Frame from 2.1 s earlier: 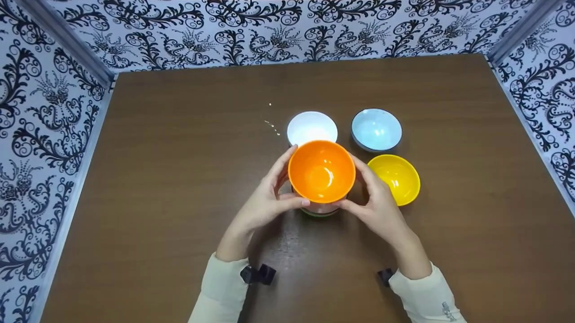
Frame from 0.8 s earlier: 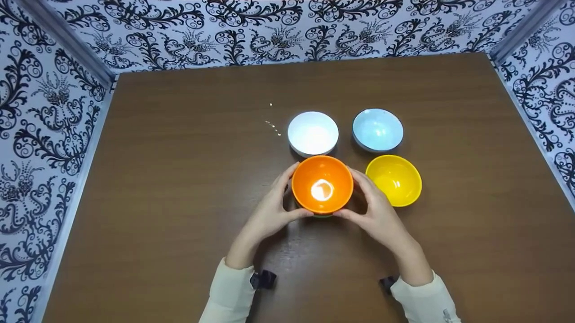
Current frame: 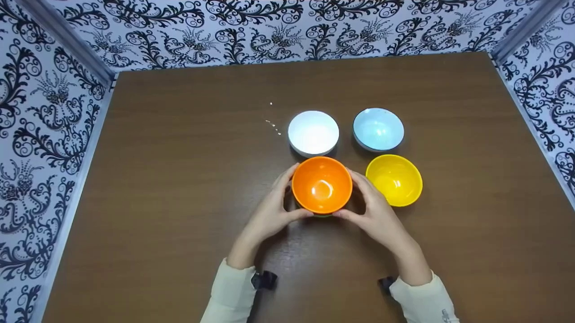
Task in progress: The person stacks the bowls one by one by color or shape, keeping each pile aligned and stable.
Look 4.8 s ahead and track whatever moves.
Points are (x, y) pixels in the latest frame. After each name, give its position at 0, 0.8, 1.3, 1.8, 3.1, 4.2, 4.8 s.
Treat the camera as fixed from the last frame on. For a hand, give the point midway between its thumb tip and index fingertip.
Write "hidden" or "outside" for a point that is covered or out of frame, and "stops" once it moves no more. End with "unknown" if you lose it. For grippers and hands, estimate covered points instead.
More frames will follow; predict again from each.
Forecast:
right hand: (339, 192) (339, 193) (339, 193) (339, 192) (348, 189) (397, 175) (419, 175)

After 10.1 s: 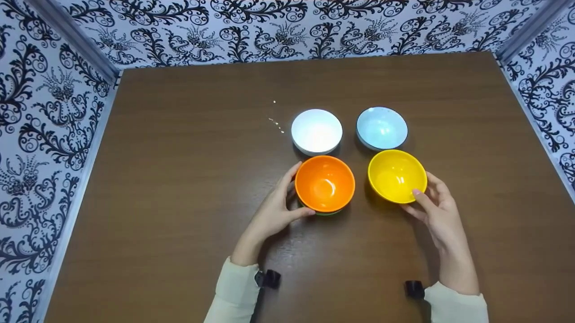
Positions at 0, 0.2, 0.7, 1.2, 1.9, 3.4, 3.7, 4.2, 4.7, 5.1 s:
yellow bowl: (397, 177) (397, 176) (398, 173) (394, 170) (377, 166) (345, 171) (340, 173) (336, 173) (332, 175) (329, 178)
left hand: (310, 188) (309, 188) (308, 188) (307, 184) (309, 179) (319, 180) (319, 181) (318, 182) (313, 183) (312, 185)
right hand: (418, 181) (418, 181) (419, 179) (416, 176) (401, 169) (370, 172) (366, 173) (360, 179) (351, 184) (348, 186)

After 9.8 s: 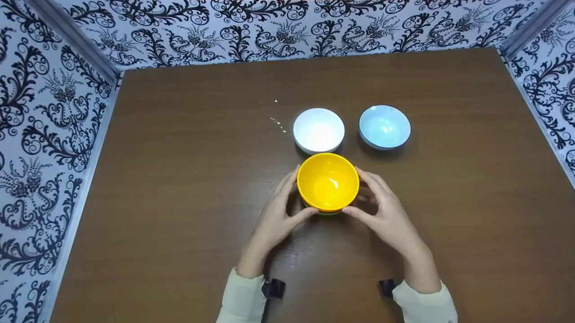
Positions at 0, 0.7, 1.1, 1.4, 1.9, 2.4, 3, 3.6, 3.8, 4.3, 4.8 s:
right hand: (349, 191) (350, 191) (351, 191) (351, 192) (353, 192) (360, 189) (373, 179) (390, 161) (394, 156) (401, 148) (405, 144)

